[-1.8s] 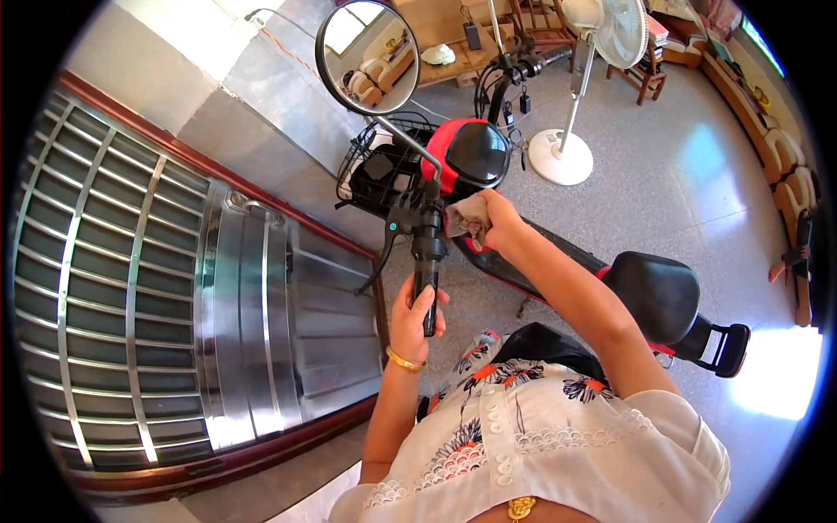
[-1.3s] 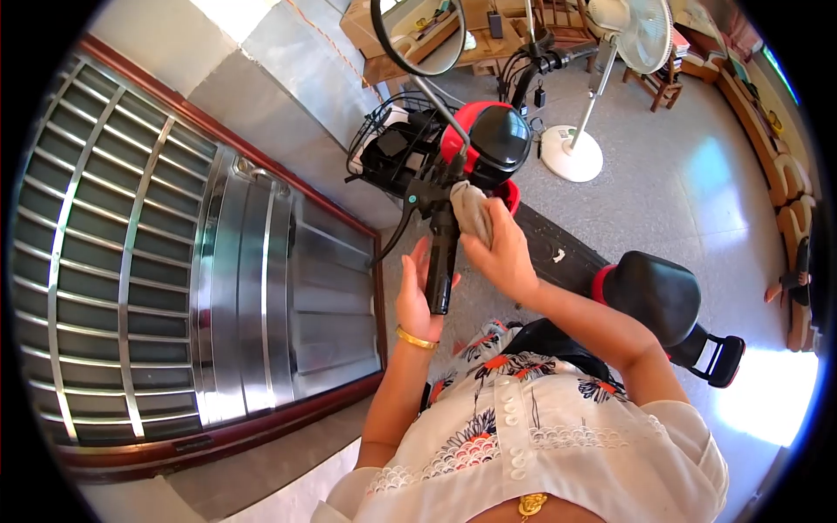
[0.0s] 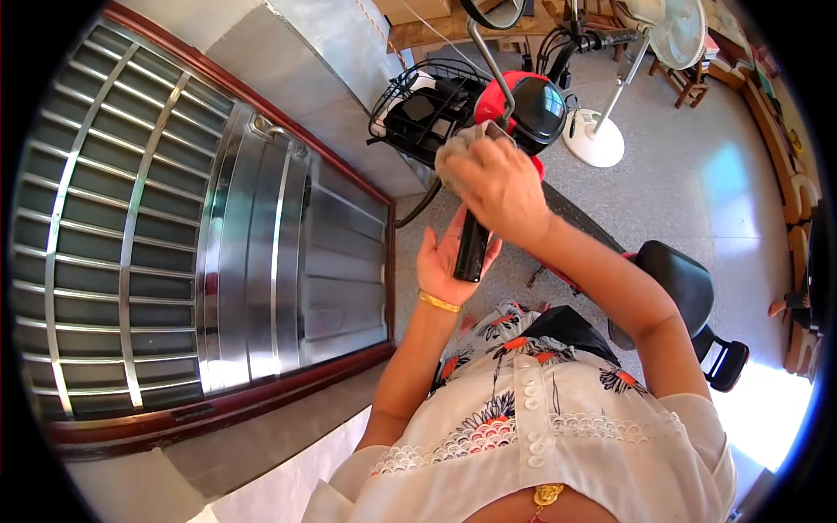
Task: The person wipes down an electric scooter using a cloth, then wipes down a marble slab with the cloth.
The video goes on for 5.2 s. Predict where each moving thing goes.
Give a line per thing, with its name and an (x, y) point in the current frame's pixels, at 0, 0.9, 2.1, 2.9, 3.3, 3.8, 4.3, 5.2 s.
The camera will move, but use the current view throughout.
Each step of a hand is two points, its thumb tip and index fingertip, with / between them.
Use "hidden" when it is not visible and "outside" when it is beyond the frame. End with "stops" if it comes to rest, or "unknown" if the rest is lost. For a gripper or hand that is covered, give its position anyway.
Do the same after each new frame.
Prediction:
grey-beige cleaning cloth: (459, 152) (510, 55) outside outside outside (517, 42) outside (554, 261)
left hand: (428, 225)/(469, 205) (468, 224)/(469, 203) (473, 226)/(470, 202) (470, 226)/(468, 203) (469, 225)/(469, 203) (465, 225)/(465, 204) (491, 237)/(456, 208) (428, 381)/(379, 362)
right hand: (465, 181)/(455, 163) (513, 107)/(509, 69) (497, 34)/outside outside outside (514, 61)/(523, 7) (591, 1)/outside (560, 240)/(539, 243)

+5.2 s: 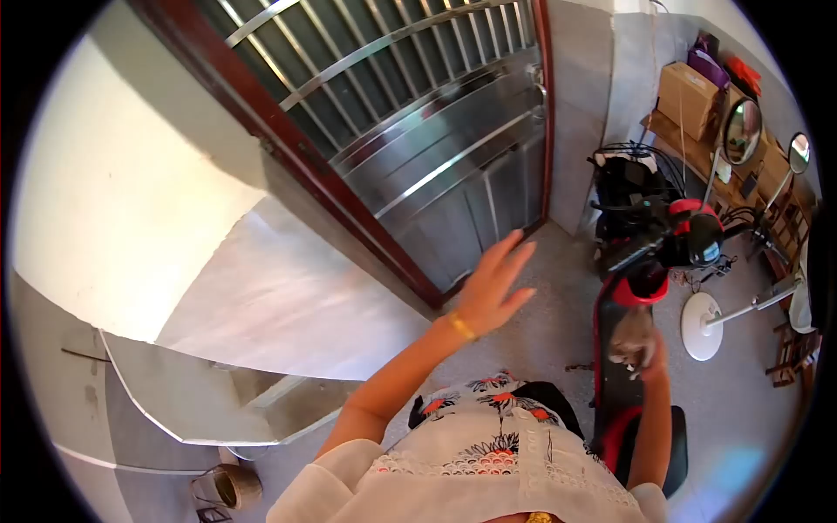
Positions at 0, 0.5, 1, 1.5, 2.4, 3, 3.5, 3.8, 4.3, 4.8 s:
grey-beige cleaning cloth: (632, 339) (278, 241) (248, 292) (230, 298) (221, 330) (282, 335) (259, 282) (347, 321) (271, 286) (368, 261)
left hand: (531, 293)/(527, 245) (177, 336)/(153, 341) (170, 349)/(167, 334) (174, 347)/(177, 324) (188, 336)/(181, 312) (177, 337)/(174, 308) (188, 344)/(181, 320) (210, 338)/(178, 324) (191, 346)/(181, 322) (197, 336)/(191, 311)
right hand: (649, 327)/(634, 319) (294, 247)/(294, 215) (257, 302)/(236, 297) (229, 320)/(211, 312) (220, 340)/(212, 328) (278, 331)/(300, 327) (257, 273)/(268, 261) (357, 314)/(363, 312) (270, 271)/(284, 264) (353, 226)/(350, 219)

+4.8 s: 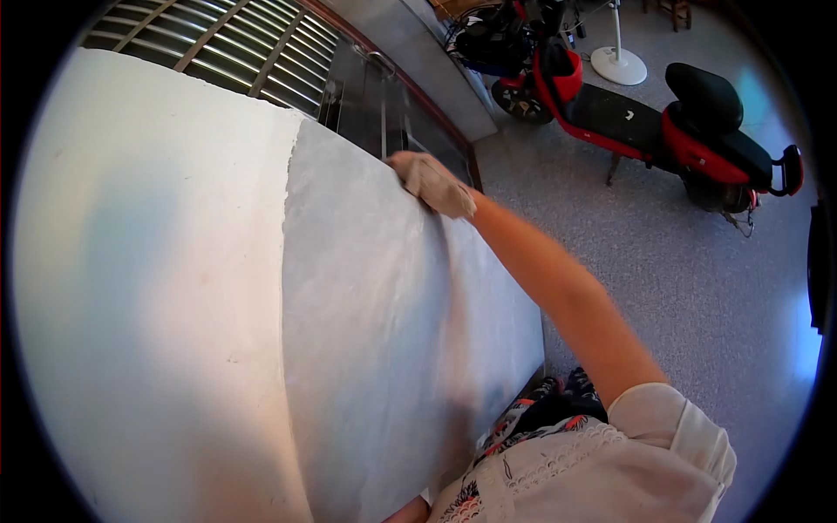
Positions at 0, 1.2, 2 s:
grey-beige cleaning cloth: (434, 186) (490, 283) (507, 349)
left hand: (369, 495)/(321, 477) (365, 485)/(324, 458) (345, 483)/(313, 449)
right hand: (389, 170)/(379, 177) (488, 264)/(493, 257) (502, 331)/(512, 331)

